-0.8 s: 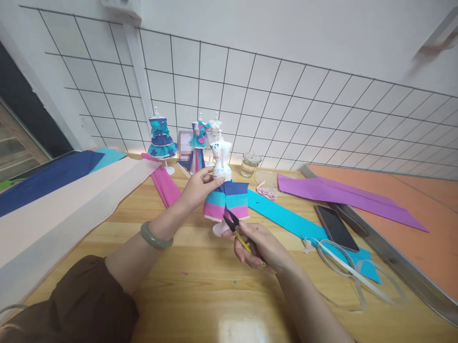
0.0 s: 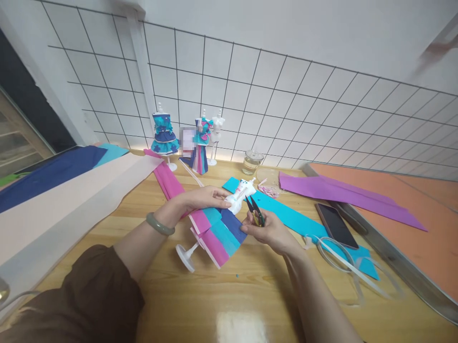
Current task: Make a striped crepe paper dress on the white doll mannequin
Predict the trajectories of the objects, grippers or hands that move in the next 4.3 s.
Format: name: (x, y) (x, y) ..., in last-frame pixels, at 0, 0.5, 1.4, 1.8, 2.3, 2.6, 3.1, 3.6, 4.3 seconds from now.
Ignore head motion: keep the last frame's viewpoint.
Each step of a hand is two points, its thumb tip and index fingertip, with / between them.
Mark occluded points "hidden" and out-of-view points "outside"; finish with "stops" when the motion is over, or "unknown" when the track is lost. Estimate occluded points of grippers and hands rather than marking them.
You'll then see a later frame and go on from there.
white doll mannequin with striped paper skirt: (229, 210) (227, 220) (223, 227) (226, 232) (225, 230) (227, 233) (228, 236) (228, 234) (226, 215)
black and yellow thread snips: (257, 213) (254, 220) (247, 240) (242, 241) hidden hidden hidden hidden (240, 227)
small striped crepe paper piece: (225, 240) (229, 250) (219, 255) (219, 260) (217, 259) (220, 263) (221, 265) (222, 264) (233, 270)
left hand: (233, 207)/(240, 203) (229, 223)/(242, 216) (224, 229)/(242, 227) (228, 234)/(241, 229) (231, 233)/(238, 232) (233, 236)/(237, 236) (237, 238)/(238, 239) (238, 238)/(238, 240) (228, 215)/(239, 209)
right hand: (241, 226)/(251, 223) (244, 235)/(250, 234) (242, 230)/(243, 255) (238, 239)/(249, 259) (240, 238)/(258, 253) (239, 240)/(251, 251) (240, 243)/(252, 252) (239, 241)/(250, 250) (244, 227)/(250, 234)

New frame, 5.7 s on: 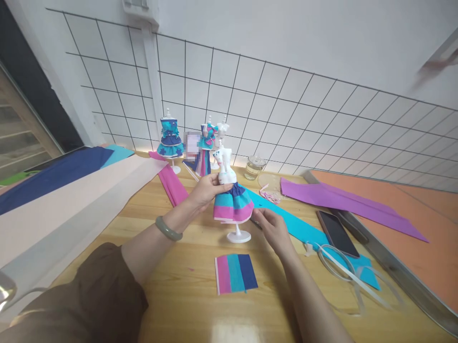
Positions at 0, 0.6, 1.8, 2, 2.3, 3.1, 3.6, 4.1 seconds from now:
white doll mannequin with striped paper skirt: (230, 187) (233, 185) (231, 187) (231, 187) (230, 187) (244, 212) (254, 211) (279, 199)
left hand: (234, 187)/(233, 178) (237, 183)/(230, 168) (236, 184)/(229, 174) (236, 182)/(229, 172) (235, 183)/(229, 174) (254, 198)/(252, 208) (257, 205)/(256, 200) (258, 220)/(267, 193)
right hand: (254, 209)/(249, 215) (249, 215)/(244, 209) (242, 217)/(241, 225) (241, 217)/(242, 227) (242, 217)/(241, 226) (252, 211)/(246, 203) (258, 209)/(253, 204) (284, 200)/(272, 196)

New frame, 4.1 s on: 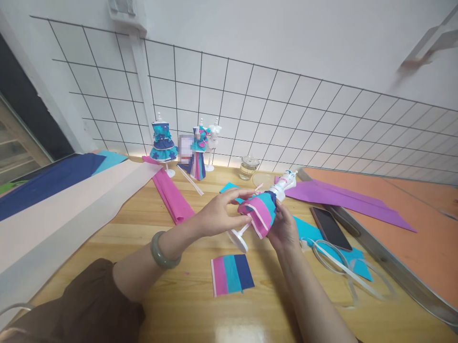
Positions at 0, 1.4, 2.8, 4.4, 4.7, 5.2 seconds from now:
white doll mannequin with striped paper skirt: (270, 198) (261, 202) (242, 216) (237, 207) (220, 190) (222, 195)
left hand: (251, 220)/(258, 193) (246, 219)/(244, 219) (246, 212)/(247, 206) (241, 195)/(239, 192) (225, 178)/(223, 180) (229, 181)/(221, 183)
right hand: (276, 199)/(265, 195) (265, 205)/(260, 198) (253, 214)/(248, 196) (253, 207)/(248, 199) (257, 218)/(256, 198) (246, 222)/(242, 209)

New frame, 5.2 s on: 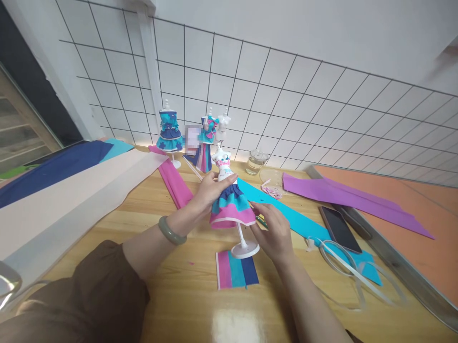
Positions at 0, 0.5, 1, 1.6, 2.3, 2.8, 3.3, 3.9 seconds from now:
white doll mannequin with striped paper skirt: (229, 189) (231, 189) (233, 192) (225, 190) (229, 196) (227, 191) (227, 191) (233, 203)
left hand: (237, 175)/(228, 176) (240, 177)/(229, 177) (242, 182)/(232, 178) (236, 181)/(223, 176) (242, 190)/(232, 181) (237, 182)/(227, 175) (237, 182)/(228, 175) (248, 196)/(238, 183)
right hand: (252, 217)/(249, 204) (257, 215)/(258, 200) (256, 215)/(253, 199) (237, 225)/(233, 208) (234, 241)/(223, 236) (245, 223)/(247, 206) (253, 218)/(249, 214) (254, 212)/(249, 201)

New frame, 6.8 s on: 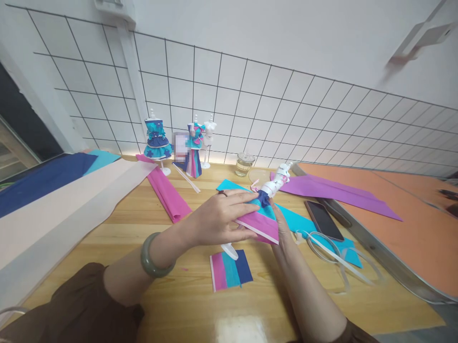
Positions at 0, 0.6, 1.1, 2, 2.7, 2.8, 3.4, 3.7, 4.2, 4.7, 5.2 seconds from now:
white doll mannequin with striped paper skirt: (263, 198) (245, 215) (244, 211) (239, 206) (238, 207) (241, 205) (268, 192) (267, 192) (268, 191) (264, 191) (261, 192)
left hand: (254, 234)/(264, 212) (248, 209)/(237, 208) (243, 206)/(236, 205) (238, 202)/(231, 198) (242, 204)/(232, 202) (242, 198)/(234, 199) (255, 215)/(255, 202) (252, 209)/(253, 206) (256, 214)/(258, 208) (261, 220)/(262, 212) (260, 218)/(260, 214)
right hand: (269, 197)/(252, 197) (252, 214)/(242, 208) (245, 210)/(243, 202) (248, 206)/(241, 208) (245, 205)/(239, 209) (246, 202)/(239, 206) (272, 197)/(267, 195) (272, 198)/(267, 192) (273, 195)/(267, 196) (269, 196)/(263, 197) (266, 197)/(261, 196)

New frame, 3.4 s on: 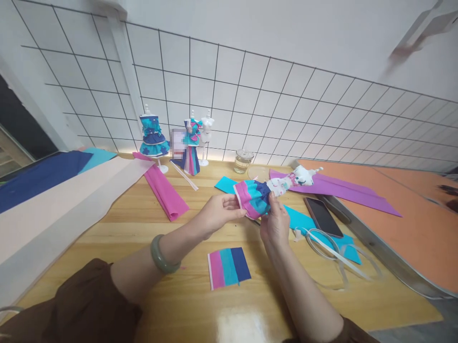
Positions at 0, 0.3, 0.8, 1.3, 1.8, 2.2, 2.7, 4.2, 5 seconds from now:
white doll mannequin with striped paper skirt: (266, 190) (265, 189) (267, 188) (263, 189) (259, 189) (263, 188) (265, 190) (253, 193) (253, 195)
left hand: (253, 213)/(253, 200) (250, 207)/(251, 203) (254, 213)/(256, 206) (259, 218)/(260, 210) (258, 216)/(258, 212) (262, 223)/(265, 210) (256, 242)/(260, 243) unknown
right hand: (271, 194)/(265, 192) (270, 195)/(266, 190) (272, 193)/(265, 193) (267, 193)/(262, 195) (264, 195)/(260, 194) (269, 191)/(261, 191) (269, 189)/(262, 186) (260, 194)/(252, 195) (258, 198)/(254, 190)

